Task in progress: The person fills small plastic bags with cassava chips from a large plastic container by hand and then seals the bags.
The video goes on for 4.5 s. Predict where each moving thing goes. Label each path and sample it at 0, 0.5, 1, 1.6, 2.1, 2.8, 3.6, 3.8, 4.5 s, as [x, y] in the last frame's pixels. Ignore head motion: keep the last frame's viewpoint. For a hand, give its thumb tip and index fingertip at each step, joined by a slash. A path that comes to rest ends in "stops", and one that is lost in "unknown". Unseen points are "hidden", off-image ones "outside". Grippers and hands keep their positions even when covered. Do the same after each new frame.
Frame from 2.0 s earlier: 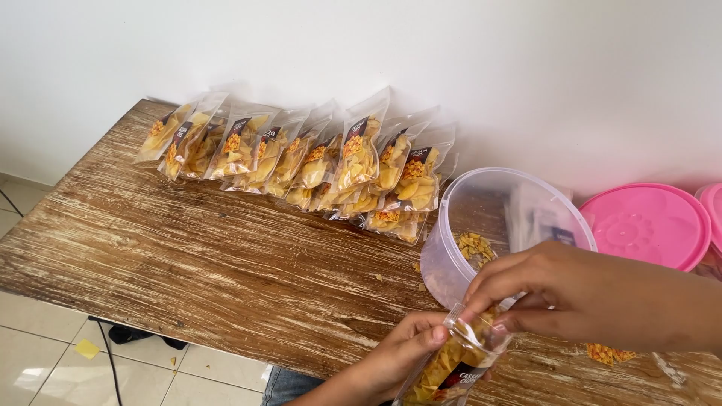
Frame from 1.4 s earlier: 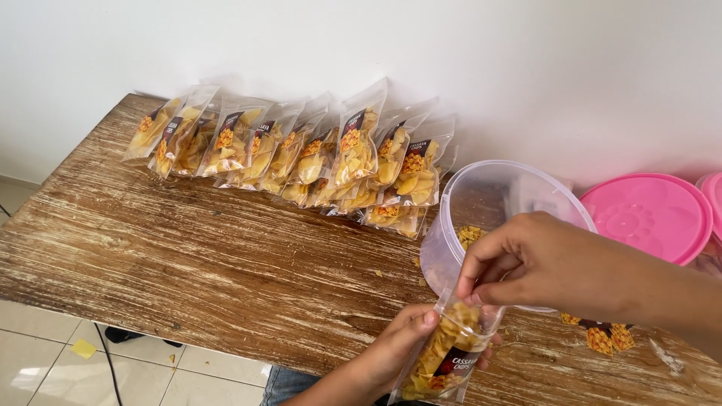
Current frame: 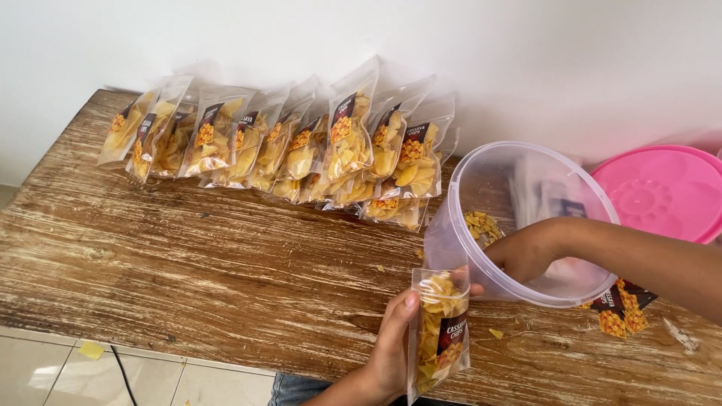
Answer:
filled clear bag of cassava chips: [440, 333] [436, 334] [436, 344] [444, 356] [444, 359] [459, 355] [484, 368] [484, 383] [486, 365]
handful of yellow cassava chips: hidden hidden [519, 251] [478, 287] [470, 304] [467, 334] hidden hidden hidden
left hand: [415, 294]/[463, 276] [413, 297]/[457, 274] [411, 305]/[463, 298] [432, 325]/[477, 317] [432, 328]/[478, 323] [451, 353]/[479, 320] [475, 393]/[502, 343] outside/[509, 366] [481, 402]/[495, 335]
right hand: [484, 305]/[466, 297] [493, 289]/[480, 293] [521, 262]/[510, 264] [485, 304]/[466, 308] [474, 320]/[463, 329] [473, 326]/[469, 341] [508, 238]/[491, 225] [489, 251]/[471, 224] [481, 274]/[467, 265]

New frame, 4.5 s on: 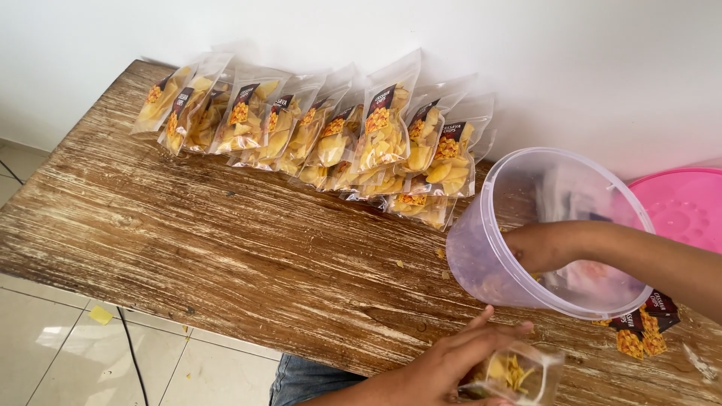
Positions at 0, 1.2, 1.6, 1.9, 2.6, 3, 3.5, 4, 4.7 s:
filled clear bag of cassava chips: [513, 374] [489, 364] [513, 351] [520, 356] [526, 356] [528, 373] [472, 309] [464, 316] [533, 368]
handful of yellow cassava chips: hidden [544, 246] [557, 303] [551, 330] [546, 350] hidden hidden hidden hidden
left hand: outside/[524, 345] [508, 394]/[526, 349] [538, 389]/[540, 341] [546, 392]/[542, 350] [545, 391]/[539, 353] [550, 395]/[544, 347] [476, 339]/[476, 273] [462, 313]/[465, 285] [510, 366]/[527, 297]
right hand: [503, 282]/[487, 272] [561, 250]/[531, 239] [573, 312]/[537, 297] [569, 347]/[533, 322] [592, 346]/[540, 340] [625, 353]/[587, 345] [566, 229]/[541, 204] [571, 221]/[555, 202] [590, 380]/[588, 366]

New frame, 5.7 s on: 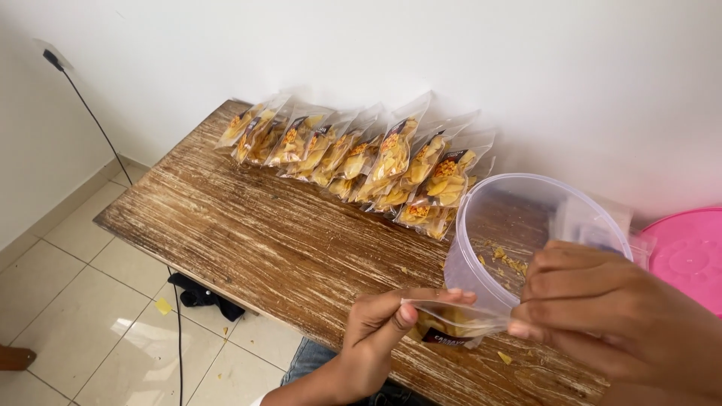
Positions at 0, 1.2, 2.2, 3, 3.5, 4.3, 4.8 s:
filled clear bag of cassava chips: [451, 323] [463, 326] [450, 336] [386, 311] [343, 161] [366, 143] [368, 145]
left hand: [416, 306]/[456, 296] [462, 294]/[464, 287] [448, 306]/[450, 307] [362, 276]/[379, 280] [339, 247]/[341, 216] [360, 250]/[366, 255] [366, 252]/[371, 259]
right hand: [518, 331]/[519, 333] [491, 297]/[499, 308] [463, 317]/[471, 320] [441, 308]/[448, 310] [391, 108]/[389, 112] [414, 102]/[406, 110] [405, 104]/[400, 110]

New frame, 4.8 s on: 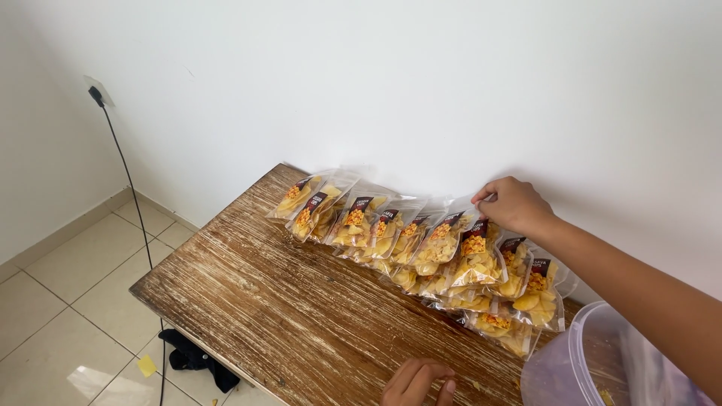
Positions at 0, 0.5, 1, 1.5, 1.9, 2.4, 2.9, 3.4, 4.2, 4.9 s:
large translucent plastic tub: [609, 363] [609, 363] [609, 363] [637, 373] [625, 336] [647, 340] stops
left hand: [452, 370]/[453, 376] [453, 378]/[459, 379] outside/[483, 399] outside outside outside outside outside outside outside
right hand: [482, 204]/[472, 206] [526, 219]/[516, 213] [667, 375]/[646, 346] outside outside outside outside outside outside outside

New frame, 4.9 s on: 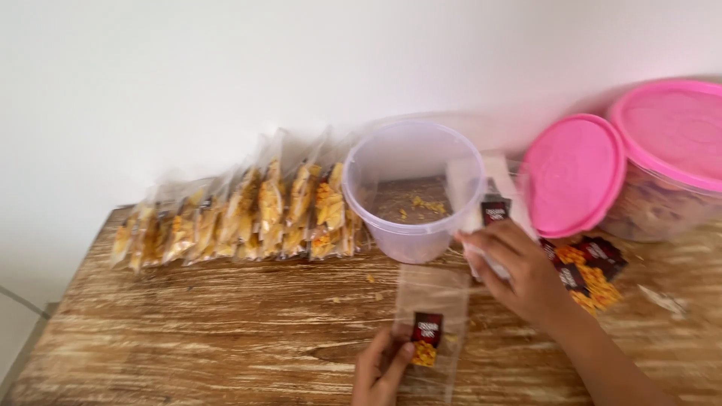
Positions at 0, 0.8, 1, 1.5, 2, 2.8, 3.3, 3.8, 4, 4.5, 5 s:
empty clear labelled zip bag: [429, 329] [377, 334] [374, 344] [374, 350] [377, 356] [359, 359] [357, 345] [407, 310] [408, 329] [390, 382] outside
left hand: [412, 345]/[415, 334] [407, 332]/[417, 322] [404, 329]/[409, 346] [409, 341]/[412, 354] [407, 350]/[409, 364] [407, 346]/[411, 351] [417, 351]/[409, 371] [367, 328]/[344, 308] [340, 334]/[319, 302] [331, 369]/[348, 349] outside/[405, 366]
right hand: [468, 257]/[458, 233] [419, 329]/[401, 315] [419, 348]/[400, 337] [423, 356]/[407, 343] [423, 364]/[405, 347] [426, 352]/[408, 345] [420, 344]/[390, 332] [440, 321]/[432, 306] [438, 343]/[420, 313] [420, 399]/[396, 372] outside/[394, 397]

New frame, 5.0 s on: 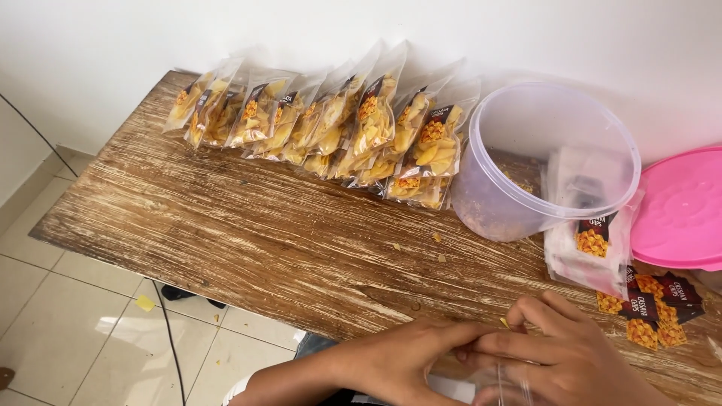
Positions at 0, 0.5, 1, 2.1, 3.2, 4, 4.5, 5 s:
large translucent plastic tub: [541, 160] [541, 160] [562, 166] [561, 180] [541, 171] [551, 180] stops
empty clear labelled zip bag: [479, 381] [443, 329] [428, 310] [431, 303] [434, 316] [493, 341] [486, 352] [477, 352]
handful of yellow cassava chips: hidden hidden hidden hidden [491, 224] [575, 213] [522, 292] [507, 302]
left hand: outside/[500, 334] [423, 351]/[468, 323] [410, 325]/[445, 299] [413, 318]/[439, 291] [423, 319]/[460, 304] [496, 315]/[549, 325] [483, 314]/[553, 326] [470, 318]/[543, 334]
right hand: [473, 400]/[483, 359] [535, 330]/[502, 293] [546, 195]/[529, 193] [560, 213]/[545, 218] [491, 221]/[483, 217] [593, 222]/[564, 221] [529, 306]/[515, 317] [511, 307]/[515, 337]

